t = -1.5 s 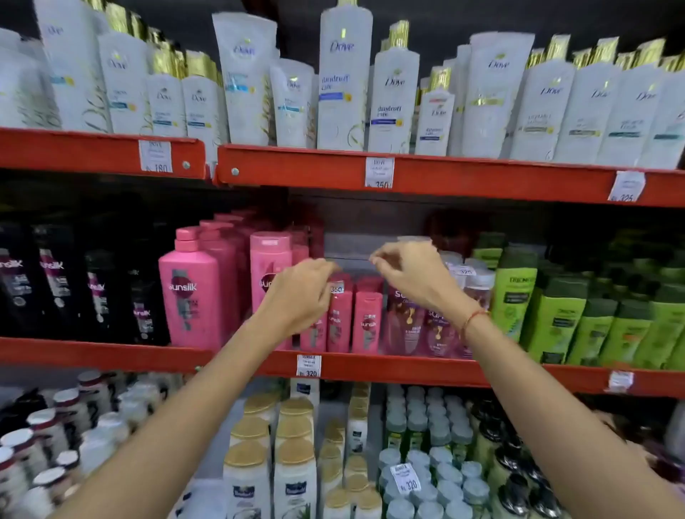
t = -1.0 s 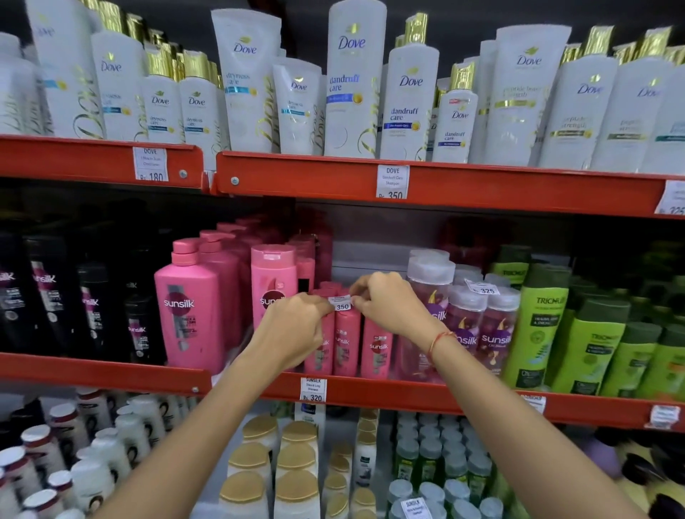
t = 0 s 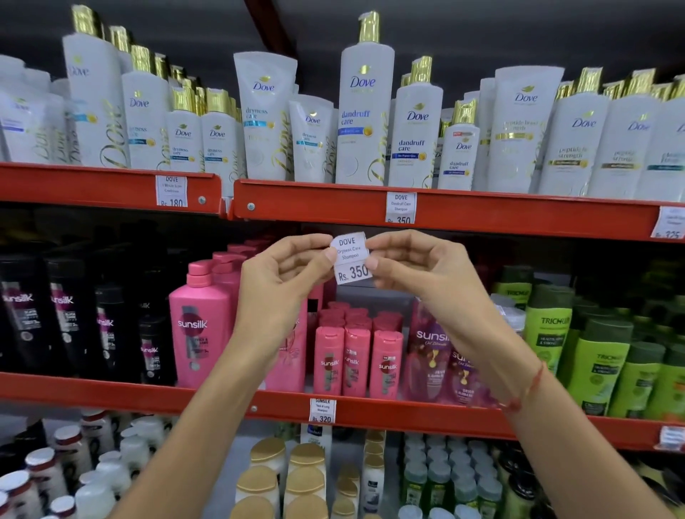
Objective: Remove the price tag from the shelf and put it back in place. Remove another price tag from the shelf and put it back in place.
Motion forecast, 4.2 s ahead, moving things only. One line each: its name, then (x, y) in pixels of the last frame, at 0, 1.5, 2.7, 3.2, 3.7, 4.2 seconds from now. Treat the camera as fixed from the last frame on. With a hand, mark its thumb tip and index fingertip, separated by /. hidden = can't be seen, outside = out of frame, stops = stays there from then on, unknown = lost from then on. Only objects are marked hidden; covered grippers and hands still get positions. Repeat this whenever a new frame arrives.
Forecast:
white Dove Rs. 350 price tag: (351, 258) (316, 214) (290, 202) stops
white Dove Rs. 325 price tag: (489, 309) (489, 309) (489, 309) (489, 309) (489, 309) (475, 298)
left hand: (333, 251)/(332, 240) (306, 216)/(300, 199) (278, 201)/(276, 182) (386, 239)/(391, 229) (477, 305)/(473, 313) (472, 313)/(477, 317)
right hand: (370, 263)/(366, 250) (329, 216)/(326, 202) (297, 206)/(300, 189) (415, 223)/(410, 230) (509, 287)/(499, 288) (496, 300)/(487, 288)

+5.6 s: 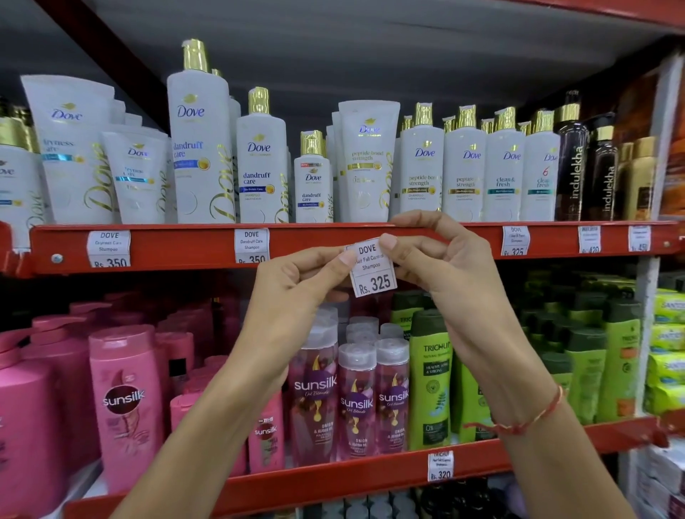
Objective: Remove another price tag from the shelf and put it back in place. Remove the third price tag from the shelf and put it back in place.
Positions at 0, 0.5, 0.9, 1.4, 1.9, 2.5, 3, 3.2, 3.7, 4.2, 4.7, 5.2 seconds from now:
white Dove Rs. 325 price tag: (370, 268) (369, 256) (374, 248) stops
left hand: (352, 254)/(364, 253) (349, 241)/(367, 238) (364, 251)/(361, 238) (361, 249)/(364, 236) (357, 243)/(357, 236) (347, 297)/(347, 287) outside outside outside outside outside outside
right hand: (385, 237)/(392, 224) (386, 253)/(387, 242) (385, 251)/(386, 233) (382, 248)/(382, 233) (385, 242)/(383, 229) (378, 290)/(371, 278) outside outside outside outside outside/(346, 512) outside

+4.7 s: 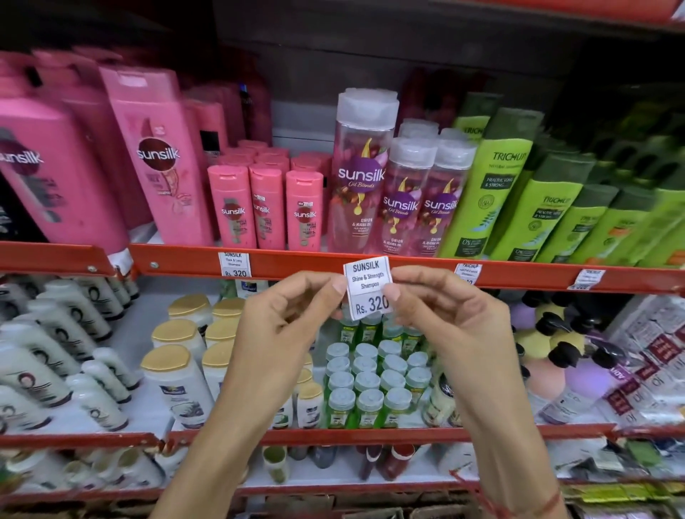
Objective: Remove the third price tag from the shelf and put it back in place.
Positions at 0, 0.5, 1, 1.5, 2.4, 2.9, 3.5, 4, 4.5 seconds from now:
white Sunsilk Rs. 320 price tag: (369, 287) (384, 290) (392, 294) (387, 293) (383, 299) (370, 290) (361, 270) stops
left hand: (344, 283)/(360, 281) (357, 281)/(377, 287) (365, 284)/(384, 288) (360, 278)/(376, 283) (374, 312)/(379, 300) (355, 301)/(353, 283) (349, 284)/(353, 264) (347, 277)/(348, 258) (345, 278)/(347, 260)
right hand: (393, 292)/(391, 275) (417, 302)/(410, 274) (427, 306)/(418, 282) (395, 316)/(402, 258) (401, 309)/(396, 290) (379, 298)/(381, 283) (374, 281)/(373, 266) (374, 273)/(374, 260) (373, 280)/(372, 268)

